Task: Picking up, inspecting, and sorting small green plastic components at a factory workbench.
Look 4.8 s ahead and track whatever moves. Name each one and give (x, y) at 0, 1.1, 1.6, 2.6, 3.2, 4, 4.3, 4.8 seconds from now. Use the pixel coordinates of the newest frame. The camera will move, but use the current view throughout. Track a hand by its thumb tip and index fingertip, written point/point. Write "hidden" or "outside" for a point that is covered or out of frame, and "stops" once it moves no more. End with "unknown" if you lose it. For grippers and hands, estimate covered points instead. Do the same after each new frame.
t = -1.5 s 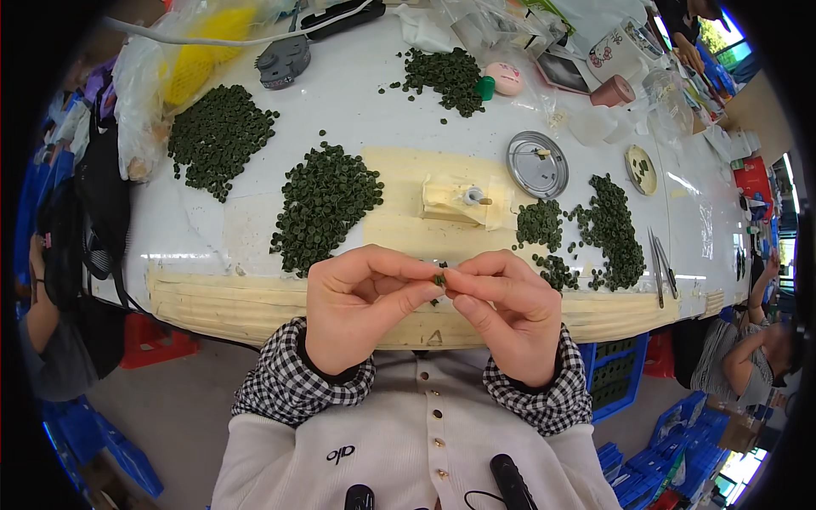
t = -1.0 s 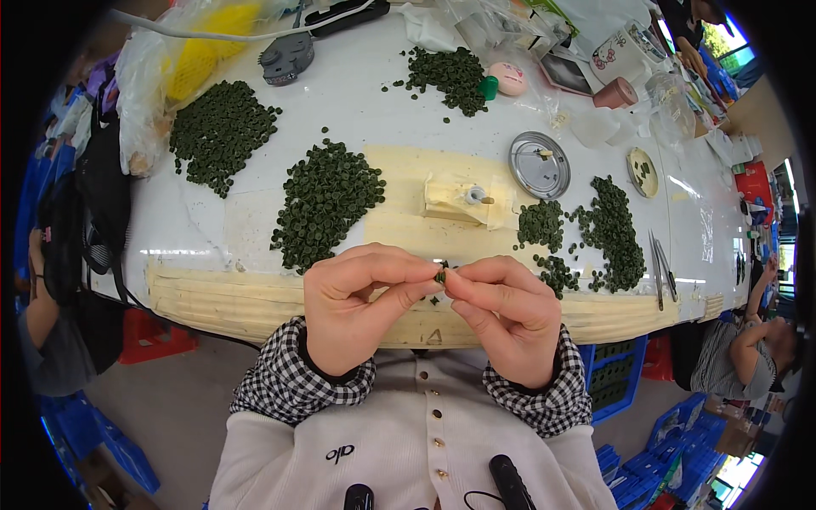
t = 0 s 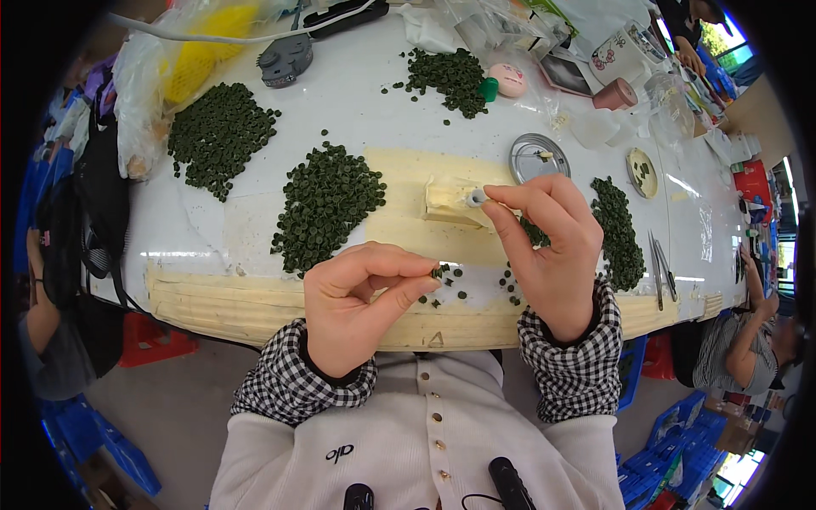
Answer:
thin needle applicator with tan handle: (486, 199) (462, 272) (485, 190) (489, 200) stops
small green plastic component: hidden hidden hidden hidden hidden (357, 257) (364, 259) (438, 275)
left hand: (421, 289)/(423, 267) (424, 292)/(427, 272) (422, 290)/(426, 269) (420, 291)/(428, 271) (407, 281)/(411, 265) (332, 266)/(335, 254) (353, 262)/(352, 253) (421, 289)/(430, 267)
right hand: (493, 214)/(502, 193) (468, 271)/(470, 254) (499, 194)/(507, 182) (459, 310)/(440, 273) (502, 276)/(498, 251) (515, 270)/(519, 261) (515, 270)/(521, 266) (456, 292)/(455, 276)

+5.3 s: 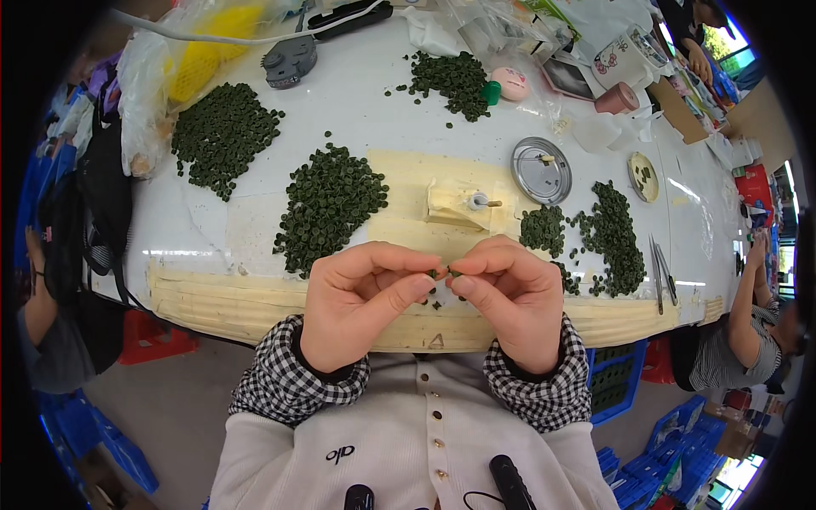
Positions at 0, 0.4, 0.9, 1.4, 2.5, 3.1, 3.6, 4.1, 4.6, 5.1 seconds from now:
thin needle applicator with tan handle: (493, 203) (493, 203) (493, 203) (493, 203) (493, 203) (493, 203) (493, 203) (493, 203) (493, 203) (504, 254)
small green plastic disc: (454, 273) (451, 270) (449, 264) (451, 271) (436, 271) stops
left hand: (421, 290)/(434, 262) (419, 289)/(429, 263) (418, 283)/(428, 259) (421, 291)/(431, 266) (420, 288)/(428, 261) (416, 285)/(422, 258) (412, 280)/(422, 260) (416, 285)/(426, 266) (412, 281)/(414, 258) (414, 283)/(417, 262)
right hand: (457, 290)/(453, 265) (453, 283)/(457, 265) (458, 275)/(462, 259) (455, 277)/(463, 264) (450, 294)/(442, 270) (449, 291)/(440, 263) (447, 296)/(435, 268) (450, 299)/(436, 273) (509, 225)/(524, 196) (516, 243)/(527, 229)

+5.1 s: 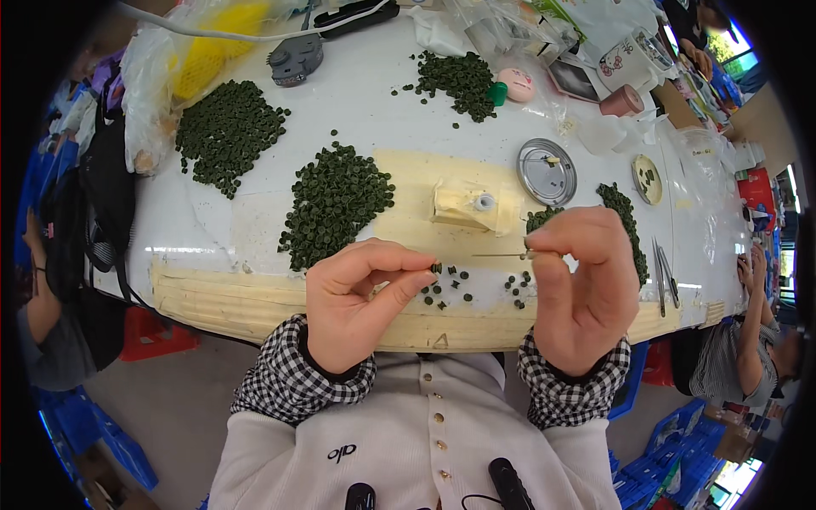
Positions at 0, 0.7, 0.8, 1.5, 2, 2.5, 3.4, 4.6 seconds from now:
thin needle applicator with tan handle: (513, 255) (462, 269) (462, 269) (493, 195) (492, 207) (492, 207) (492, 207) (466, 268)
right hand: (524, 244)/(535, 230) (468, 270)/(476, 256) (469, 268)/(475, 258) (507, 199)/(515, 189) (472, 283)/(462, 253) (459, 298)/(439, 262) (507, 229)/(517, 199) (482, 263)/(482, 251)

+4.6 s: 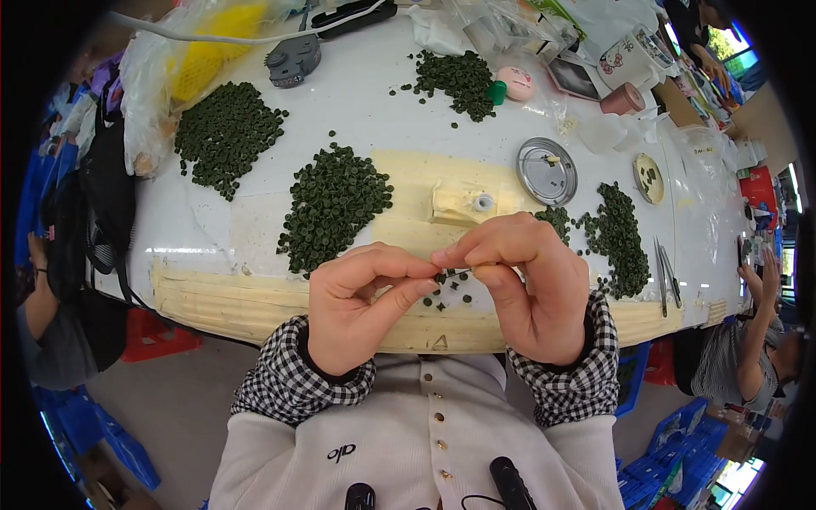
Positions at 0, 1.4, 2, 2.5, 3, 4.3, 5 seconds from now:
thin needle applicator with tan handle: (463, 270) (490, 189) stops
small green plastic component: hidden hidden hidden hidden hidden (437, 266) (448, 279)
left hand: (425, 290)/(429, 273) (334, 268)/(332, 258) (343, 258)/(340, 253) (347, 253)/(341, 250) (345, 259)/(340, 257) (426, 280)/(433, 254) (432, 290)/(441, 270)
right hand: (478, 265)/(479, 252) (516, 283)/(516, 272) (488, 506)/outside (419, 503)/outside outside (469, 284)/(464, 255) (454, 295)/(454, 269)

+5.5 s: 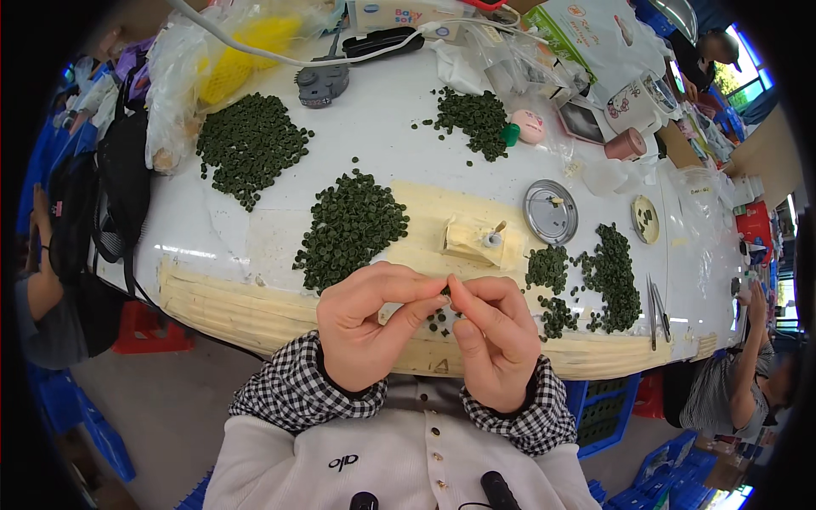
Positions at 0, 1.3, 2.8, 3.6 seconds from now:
thin needle applicator with tan handle: (498, 228) (498, 228) (476, 289) (509, 231)
right hand: (450, 320)/(450, 281) (455, 323)/(452, 289) (475, 290)/(486, 273) (518, 221)/(531, 221)

